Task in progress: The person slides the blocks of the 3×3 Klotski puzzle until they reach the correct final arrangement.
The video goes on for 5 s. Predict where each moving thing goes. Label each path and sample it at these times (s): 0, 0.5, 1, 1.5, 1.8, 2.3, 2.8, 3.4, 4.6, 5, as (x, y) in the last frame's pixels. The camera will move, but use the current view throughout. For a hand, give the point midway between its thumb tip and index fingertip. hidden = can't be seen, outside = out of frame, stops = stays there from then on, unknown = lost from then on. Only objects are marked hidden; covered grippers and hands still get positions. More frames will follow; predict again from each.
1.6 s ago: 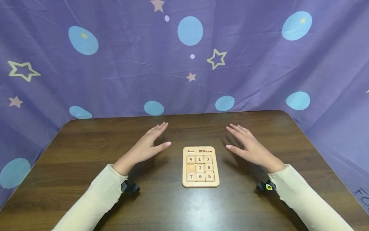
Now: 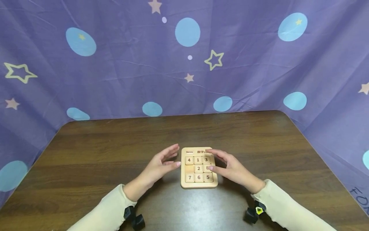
wooden number 2 tile: (199, 169) (199, 169) (199, 169) (199, 169) (199, 169) (199, 169) (198, 167) (196, 168) (191, 168) (189, 168)
left hand: (175, 154) (178, 160) (180, 163) (180, 164) stops
right hand: (203, 160) (200, 164) (199, 166) (197, 165) (197, 165) (198, 166) (199, 166) (197, 166) (193, 168) (191, 168)

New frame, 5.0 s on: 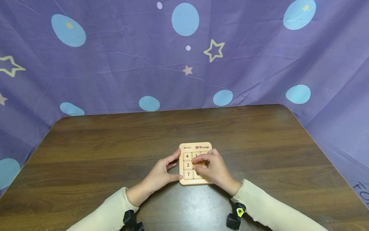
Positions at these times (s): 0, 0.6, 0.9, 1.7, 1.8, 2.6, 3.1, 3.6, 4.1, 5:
right hand: (190, 165) (189, 166) (194, 165) (207, 162) (207, 162) (207, 163) (207, 163) (204, 163) (203, 164) (200, 164)

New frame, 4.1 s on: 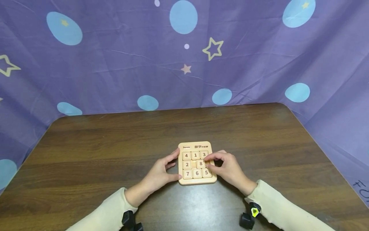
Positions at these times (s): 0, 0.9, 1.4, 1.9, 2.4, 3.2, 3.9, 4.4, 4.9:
right hand: (202, 163) (199, 163) (198, 164) (197, 164) (197, 164) (203, 172) stops

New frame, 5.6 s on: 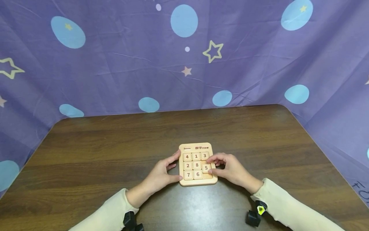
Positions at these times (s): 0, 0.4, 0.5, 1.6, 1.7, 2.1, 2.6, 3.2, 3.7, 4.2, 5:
right hand: (203, 167) (203, 165) (203, 165) (200, 169) (199, 169) (195, 172) (191, 173) (189, 174) (188, 174) (188, 175) (194, 174)

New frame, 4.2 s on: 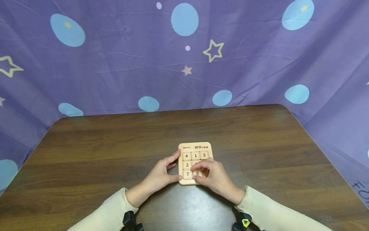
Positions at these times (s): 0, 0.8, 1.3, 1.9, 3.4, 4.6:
wooden number 8 tile: (196, 164) (196, 164) (196, 164) (196, 164) (197, 167) (197, 174)
wooden number 6 tile: (198, 174) (203, 173) (205, 174) stops
right hand: (188, 174) (194, 174) (196, 174) (199, 174) (195, 167) (196, 174)

